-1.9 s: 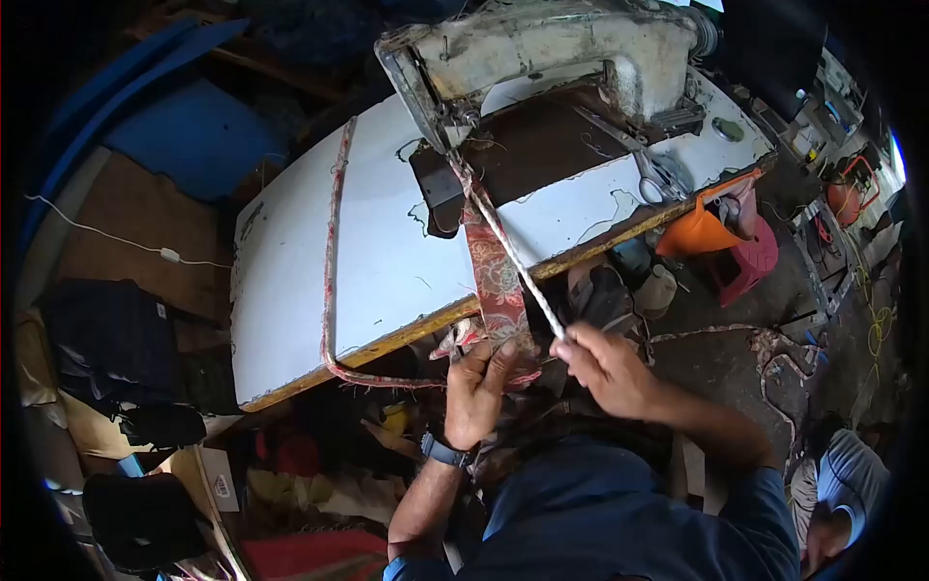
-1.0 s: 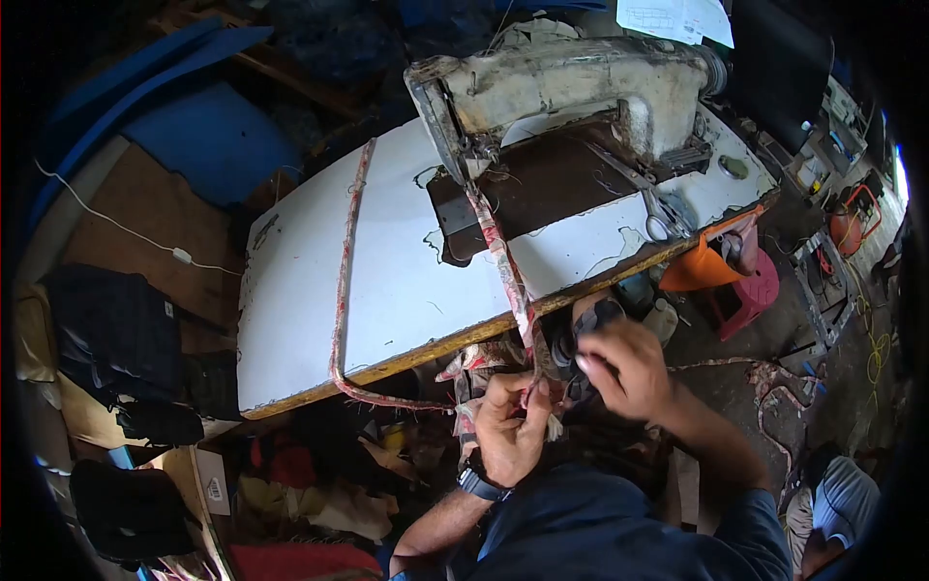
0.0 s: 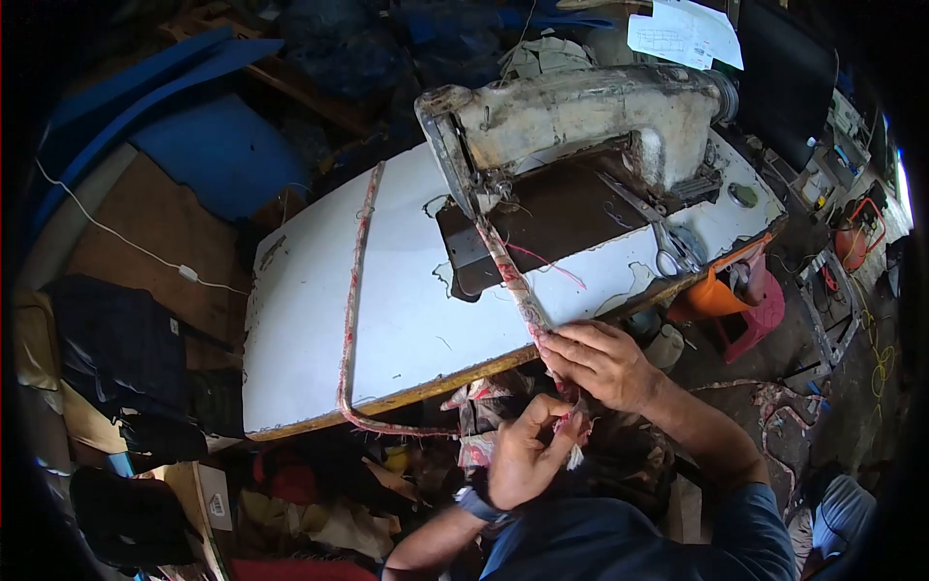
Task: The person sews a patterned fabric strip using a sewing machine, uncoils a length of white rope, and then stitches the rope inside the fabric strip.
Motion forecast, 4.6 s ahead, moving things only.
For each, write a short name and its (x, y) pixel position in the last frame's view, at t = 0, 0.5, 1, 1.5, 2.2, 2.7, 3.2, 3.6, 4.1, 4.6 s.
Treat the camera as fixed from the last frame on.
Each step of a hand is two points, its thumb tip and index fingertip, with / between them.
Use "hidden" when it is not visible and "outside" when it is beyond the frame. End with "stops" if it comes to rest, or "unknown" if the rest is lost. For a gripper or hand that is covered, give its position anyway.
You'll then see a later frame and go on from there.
red patterned fabric strip: (533, 320) (536, 316) (530, 293) (529, 292) (507, 326) (509, 363) (513, 347) (518, 367) (523, 337) (519, 341)
short white rope: (537, 328) (538, 318) (528, 289) (541, 309) (522, 288) (522, 288) (523, 275) hidden hidden hidden
left hand: (572, 417)/(573, 415) (473, 206)/(474, 199) (457, 200)/(457, 188) (448, 170)/(447, 161) (428, 203)/(424, 210) (512, 295)/(506, 281) (503, 298)/(508, 279) (503, 300)/(510, 291) (523, 294)/(519, 289) (519, 295)/(520, 290)
right hand: (561, 371)/(549, 351) (574, 372)/(555, 354) (567, 338)/(549, 320) (534, 285)/(518, 272) (563, 294)/(560, 275) (536, 416)/(536, 432) (534, 280)/(518, 270) (520, 298)/(517, 290) stops

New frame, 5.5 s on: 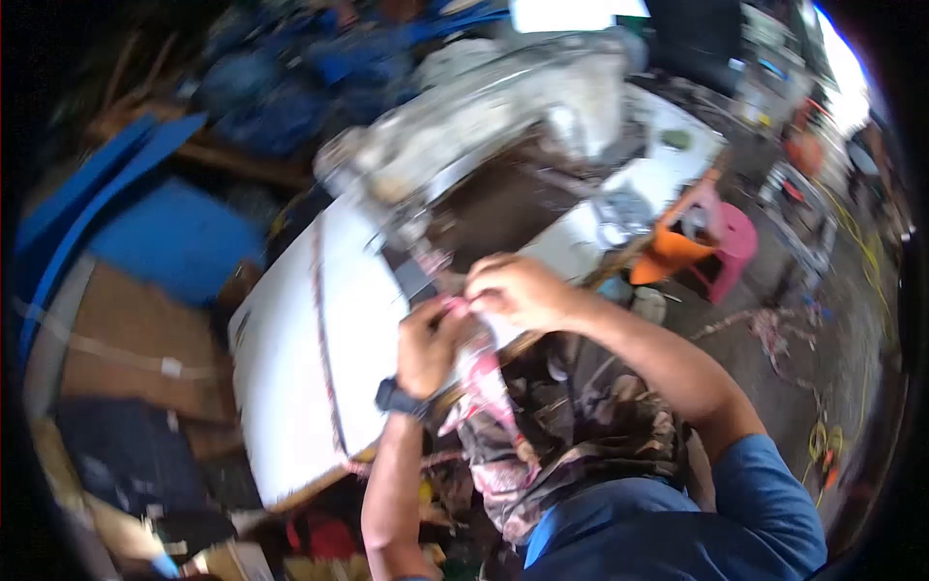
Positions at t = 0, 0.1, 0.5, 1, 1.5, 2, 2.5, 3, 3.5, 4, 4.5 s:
red patterned fabric strip: (482, 375) (480, 373) (477, 369) (477, 370) (479, 369) (479, 371) (481, 370) (493, 378) (479, 338) (487, 344) (494, 352)
right hand: (477, 306)/(476, 299) (482, 299)/(478, 294) (480, 301)/(474, 291) (480, 304)/(474, 298) (477, 297)/(480, 294) (478, 299)/(481, 293) (479, 295)/(481, 288) (467, 302)/(475, 292) (464, 304)/(466, 296) (491, 306)/(495, 292) (493, 277)/(501, 272)

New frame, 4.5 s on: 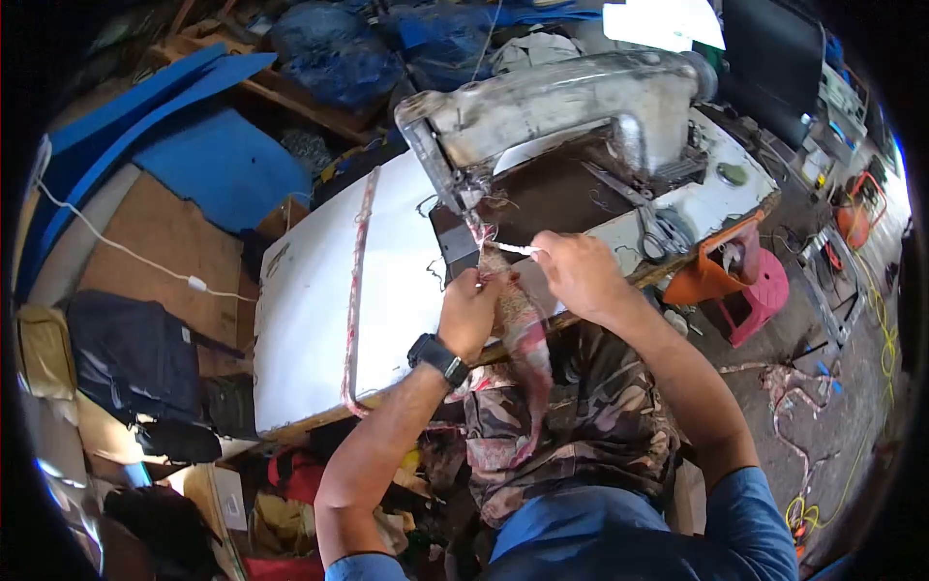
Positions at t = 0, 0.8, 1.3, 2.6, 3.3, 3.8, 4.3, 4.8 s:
red patterned fabric strip: (520, 327) (506, 299) (521, 330) (524, 294) (525, 317) (502, 306) (508, 275) (507, 317)
short white rope: (514, 250) (497, 281) hidden hidden hidden hidden hidden hidden
left hand: (497, 277)/(503, 286) (510, 310)/(519, 317) (505, 317)/(500, 317) (459, 211)/(457, 198) (445, 184)/(448, 170) (439, 166)/(439, 163) (443, 157)/(441, 155) (409, 151)/(403, 155)
right hand: (535, 258)/(543, 256) (523, 353)/(520, 338) (523, 306)/(506, 280) (548, 326)/(520, 303) (528, 279)/(503, 264) (513, 265)/(490, 246) (616, 319)/(621, 295) (846, 466)/(849, 447)

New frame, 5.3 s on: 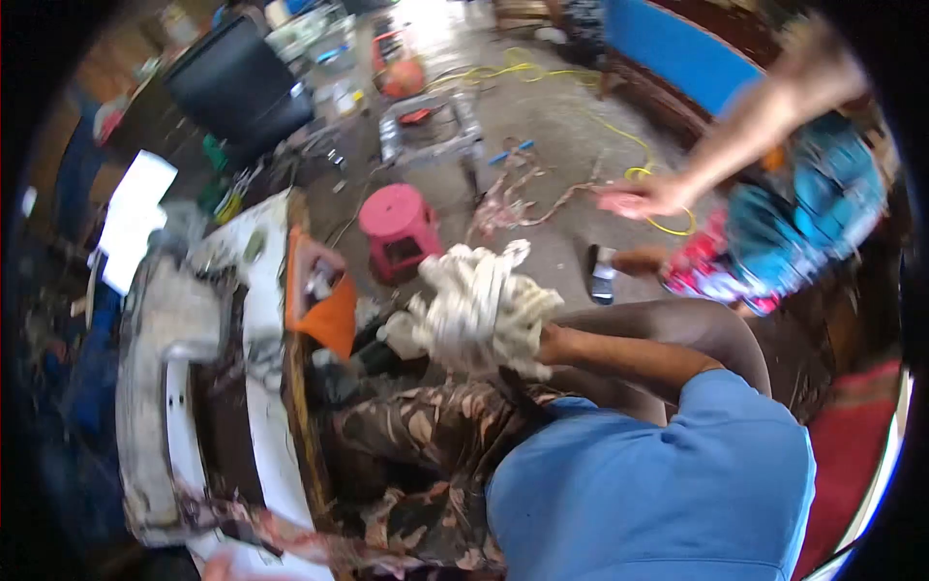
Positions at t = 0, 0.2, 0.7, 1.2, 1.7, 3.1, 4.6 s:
bundle of white rope: (479, 308) (370, 463) (323, 531) (304, 522) (323, 492) (338, 491) (339, 489)
left hand: (278, 536)/(243, 531) (409, 434)/(366, 405) (325, 525)/(309, 481) (339, 505)/(329, 466) (386, 480)/(371, 474) (405, 468)/(406, 470) (400, 465)/(391, 463)
right hand: (482, 363)/(456, 332) (436, 412)/(399, 385) (404, 390)/(398, 384) (373, 461)/(350, 452) (384, 421)/(373, 421) (414, 463)/(397, 461) (393, 449)/(393, 454)

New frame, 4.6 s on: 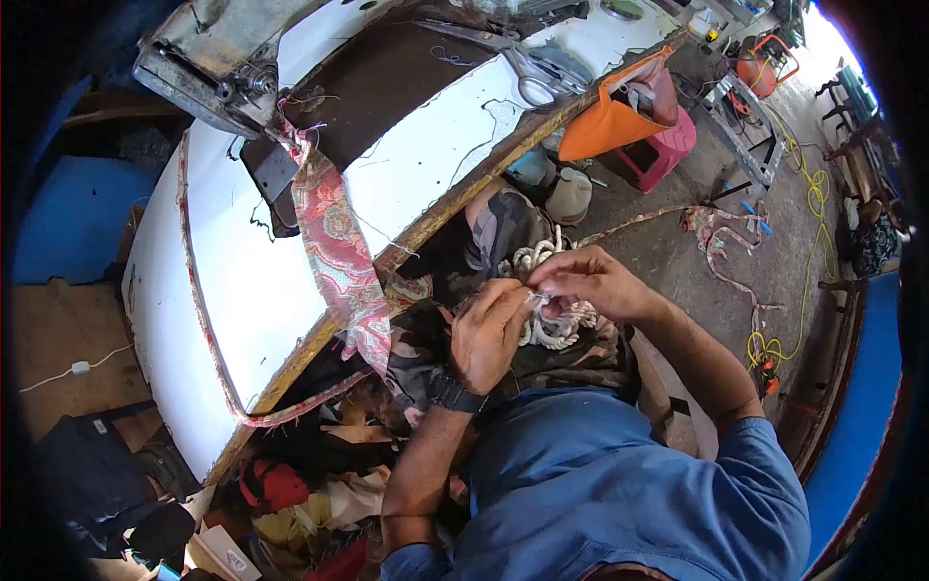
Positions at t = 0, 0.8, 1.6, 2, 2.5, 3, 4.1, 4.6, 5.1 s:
bundle of white rope: (552, 295) (537, 295) (540, 296) (542, 300) (542, 293) (551, 328) (662, 268) (563, 272) (553, 314)
left hand: (528, 303)/(525, 292) (525, 396)/(507, 400) (517, 306)/(520, 298) (518, 308)/(516, 294) (507, 310)/(491, 310) (492, 358)/(482, 347) (472, 348)/(477, 333) (575, 288)/(530, 254) (531, 299)/(539, 287)
right hand: (546, 285)/(532, 285) (555, 294)/(549, 283) (562, 298)/(560, 288) (563, 298)/(556, 288) (642, 225)/(644, 219) (620, 249)/(618, 261) (748, 154)/(716, 186) (561, 213)/(556, 251) (682, 124)/(673, 104)

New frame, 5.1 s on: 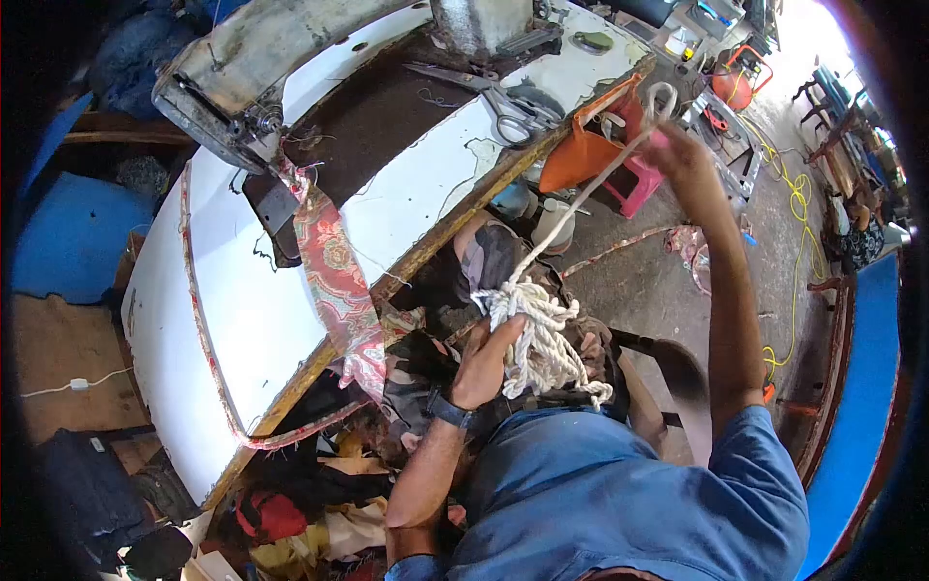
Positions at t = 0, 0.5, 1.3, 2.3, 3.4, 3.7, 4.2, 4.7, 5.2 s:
bundle of white rope: (537, 334) (544, 325) (534, 321) (493, 310) (443, 381) (372, 500) outside (346, 513) (453, 356)
left hand: (516, 321)/(524, 311) (529, 329)/(535, 306) (525, 300)/(522, 288) (474, 310)/(464, 312) (410, 386)/(400, 365) (309, 532)/(294, 497) outside (353, 496)/(322, 475) (427, 381)/(444, 389)
right hand: (649, 148)/(640, 130) (559, 309)/(550, 296) (559, 317)/(557, 303) (808, 227)/(802, 211) (840, 157)/(833, 148) (831, 142)/(827, 138) (660, 132)/(652, 135) (455, 404)/(421, 374) (580, 161)/(578, 212)

